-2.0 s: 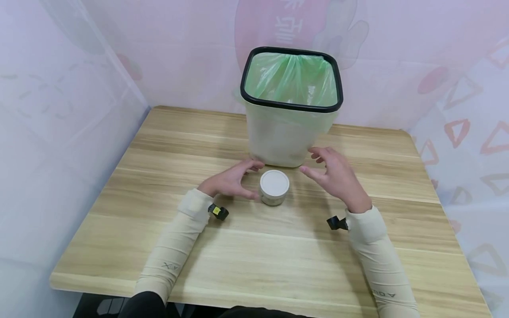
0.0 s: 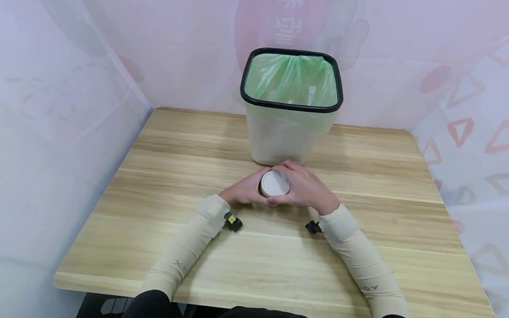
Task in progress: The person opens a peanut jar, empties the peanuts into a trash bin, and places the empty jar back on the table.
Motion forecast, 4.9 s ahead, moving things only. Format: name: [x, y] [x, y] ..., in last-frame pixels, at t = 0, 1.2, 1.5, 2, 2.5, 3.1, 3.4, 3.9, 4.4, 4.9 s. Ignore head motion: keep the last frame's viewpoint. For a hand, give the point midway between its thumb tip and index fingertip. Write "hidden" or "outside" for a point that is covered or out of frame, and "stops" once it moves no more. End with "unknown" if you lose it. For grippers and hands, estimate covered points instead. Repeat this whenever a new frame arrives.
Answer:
clear plastic peanut jar: [274, 193] [272, 186] [272, 180] [272, 175] [271, 166] stops
white round jar lid: [275, 183] [273, 175] [274, 169] [274, 164] [273, 154] [272, 154] [272, 154] stops
left hand: [271, 187] [270, 180] [271, 175] [272, 170] [271, 159] stops
right hand: [263, 186] [261, 178] [261, 171] [263, 164] [269, 158] stops

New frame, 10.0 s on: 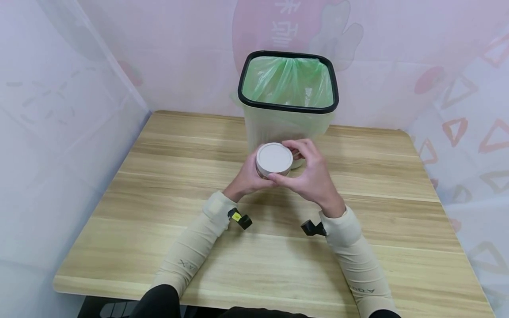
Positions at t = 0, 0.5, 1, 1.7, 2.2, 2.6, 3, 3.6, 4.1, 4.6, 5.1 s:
white round jar lid: [274, 157] [273, 157] [275, 157] [275, 158] [275, 158] [278, 159] [278, 159] [281, 156] [289, 151] [297, 149] [300, 152]
right hand: [270, 161] [272, 158] [270, 158] [271, 161] [275, 158] [271, 160] [268, 163] [273, 158] [281, 153] [288, 149] [293, 153]

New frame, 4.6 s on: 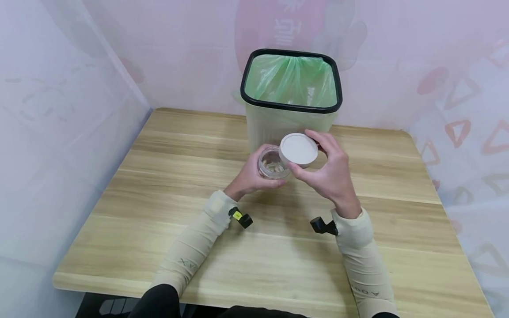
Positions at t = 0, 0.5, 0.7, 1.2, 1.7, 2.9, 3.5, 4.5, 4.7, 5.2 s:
clear plastic peanut jar: [273, 165] [269, 164] [266, 164] [261, 163] [259, 162] [259, 163] [253, 161] [239, 156] [236, 152] [228, 143]
white round jar lid: [299, 148] [303, 152] [306, 155] [306, 169] [301, 184] [298, 198] stops
left hand: [276, 165] [271, 166] [269, 166] [264, 165] [261, 164] [261, 164] [256, 162] [242, 156] [238, 153] [231, 144]
right hand: [291, 149] [296, 153] [299, 156] [299, 170] [295, 184] [292, 198] [293, 199] [302, 184] [309, 173] [322, 146]

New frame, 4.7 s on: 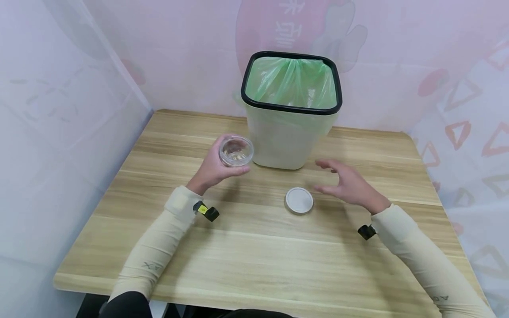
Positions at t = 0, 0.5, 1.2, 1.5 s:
clear plastic peanut jar: [236, 153] [229, 144] [224, 130] [222, 122]
left hand: [239, 154] [231, 145] [226, 131] [224, 123]
right hand: [309, 174] [322, 148] [340, 113] [343, 101]

